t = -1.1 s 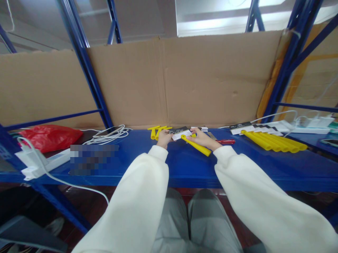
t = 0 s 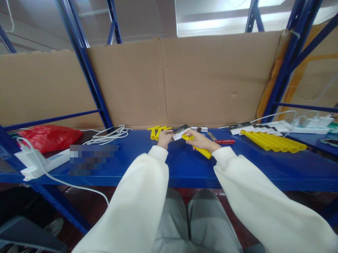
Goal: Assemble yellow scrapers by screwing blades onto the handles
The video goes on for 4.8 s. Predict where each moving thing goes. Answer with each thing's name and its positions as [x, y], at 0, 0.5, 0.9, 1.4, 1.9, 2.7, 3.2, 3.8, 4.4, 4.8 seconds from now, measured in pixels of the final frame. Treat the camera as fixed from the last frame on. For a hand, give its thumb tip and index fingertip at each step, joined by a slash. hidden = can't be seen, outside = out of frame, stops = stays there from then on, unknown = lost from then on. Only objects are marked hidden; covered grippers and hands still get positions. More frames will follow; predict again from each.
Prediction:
yellow scraper with black-and-white card sleeve: [189, 139] [190, 139] [203, 129] [240, 129] [238, 133] stops
yellow T-shaped scraper handle: [165, 129] [165, 129] [165, 129] [165, 129] [165, 129] [165, 129] [168, 133] [171, 134] stops
left hand: [175, 135]/[174, 130] [173, 134]/[173, 130] [174, 130]/[172, 128] [174, 134]/[172, 129] [173, 135]/[171, 129] [166, 140]/[165, 134] [167, 139]/[169, 137] [169, 137]/[171, 137] [172, 138]/[168, 135] [168, 140]/[167, 135]
right hand: [185, 143]/[183, 135] [187, 142]/[181, 141] [200, 129]/[194, 125] [237, 133]/[235, 128] [237, 136]/[234, 132] [213, 131]/[211, 132] [215, 135]/[212, 137] stops

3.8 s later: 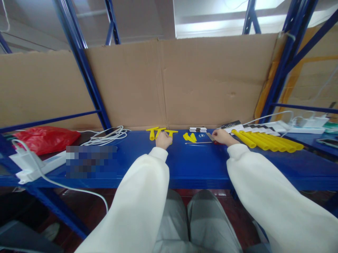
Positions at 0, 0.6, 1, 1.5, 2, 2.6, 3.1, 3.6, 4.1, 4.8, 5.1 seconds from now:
yellow T-shaped scraper handle: [170, 135] [171, 136] [170, 137] [170, 138] [170, 139] [173, 139] [176, 138] [178, 138] stops
gray metal scraper blade: [210, 136] [210, 136] [210, 136] [210, 136] [210, 136] [210, 136] [211, 134] [211, 131] [193, 126] [190, 131] [191, 132]
left hand: [168, 138]/[170, 138] [171, 139]/[167, 135] [167, 140]/[166, 135] [168, 141]/[164, 137] [167, 141]/[167, 137] [169, 142]/[172, 134] [172, 141]/[176, 135] [175, 141]/[179, 135] [178, 143]/[181, 138] [180, 141]/[181, 138] [181, 142]/[182, 140]
right hand: [213, 136]/[211, 138] [213, 135]/[211, 138] [212, 137]/[211, 139] [214, 139]/[215, 140] [211, 138]/[215, 141] [211, 139]/[214, 140] [209, 137]/[213, 139] [208, 132]/[212, 139] [196, 129]/[194, 130] [194, 138]/[194, 139] [192, 138]/[194, 139]

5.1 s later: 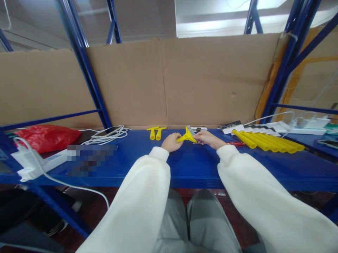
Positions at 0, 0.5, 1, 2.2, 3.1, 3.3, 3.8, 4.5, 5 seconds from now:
gray metal scraper blade: [191, 132] [192, 133] [190, 134] [190, 136] [197, 140] [197, 141] [189, 137] [189, 139] [188, 140]
left hand: [181, 141]/[182, 140] [181, 142]/[183, 139] [181, 142]/[188, 135] [183, 141]/[188, 135] [188, 143]/[195, 138] [188, 143]/[195, 137] [183, 141]/[187, 136] [183, 144]/[187, 140] [182, 144]/[186, 140]
right hand: [193, 138]/[194, 139] [191, 140]/[195, 139] [188, 141]/[191, 140] [187, 139]/[192, 138] [191, 133]/[195, 136] [190, 132]/[196, 135] [197, 134]/[197, 137] [201, 136]/[200, 138] [195, 138]/[196, 139]

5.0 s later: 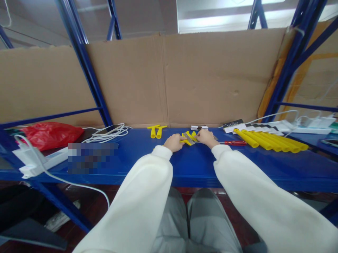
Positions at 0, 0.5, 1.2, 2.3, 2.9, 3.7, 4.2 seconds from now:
yellow plastic clamp plate: [194, 135] [193, 132] [196, 122] [196, 129] [196, 130] [195, 129] [193, 130]
right hand: [196, 136]/[197, 138] [196, 138]/[196, 136] [201, 121]/[201, 120] [193, 131]/[191, 124] [193, 132]/[195, 123] [192, 131]/[191, 124] [192, 133]/[191, 131]

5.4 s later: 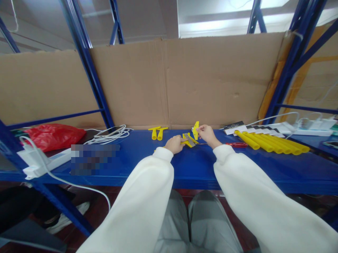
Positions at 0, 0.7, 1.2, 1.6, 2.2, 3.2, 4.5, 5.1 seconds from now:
yellow plastic clamp plate: [196, 130] [190, 138] [189, 138] [188, 138] [187, 138] [186, 138] [189, 137] [191, 139]
right hand: [196, 129]/[197, 130] [188, 137]/[189, 136] [189, 136]/[187, 140] [186, 138]/[187, 143] [187, 139]/[184, 139] [187, 140]/[185, 142] [189, 137]/[189, 138] [190, 138]/[191, 138]

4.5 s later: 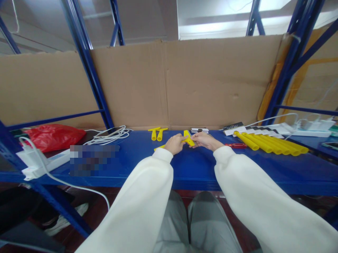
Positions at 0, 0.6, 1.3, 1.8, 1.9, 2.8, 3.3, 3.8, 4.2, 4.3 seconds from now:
yellow plastic clamp plate: [189, 138] [191, 140] [190, 140] [190, 140] [190, 140] [191, 140] [189, 142] [191, 143] stops
left hand: [184, 142]/[188, 137] [185, 143]/[188, 140] [185, 143]/[189, 140] [185, 143]/[189, 139] [185, 143]/[189, 140] [185, 143]/[190, 139] [185, 145]/[189, 139] [186, 147]/[192, 141] stops
right hand: [188, 138]/[189, 139] [190, 139]/[191, 139] [190, 139]/[192, 140] [190, 139]/[192, 139] [190, 138]/[192, 139] [187, 139]/[192, 140] [197, 136]/[197, 137] [204, 140]/[199, 138] [203, 140]/[201, 141] [203, 141]/[202, 142]

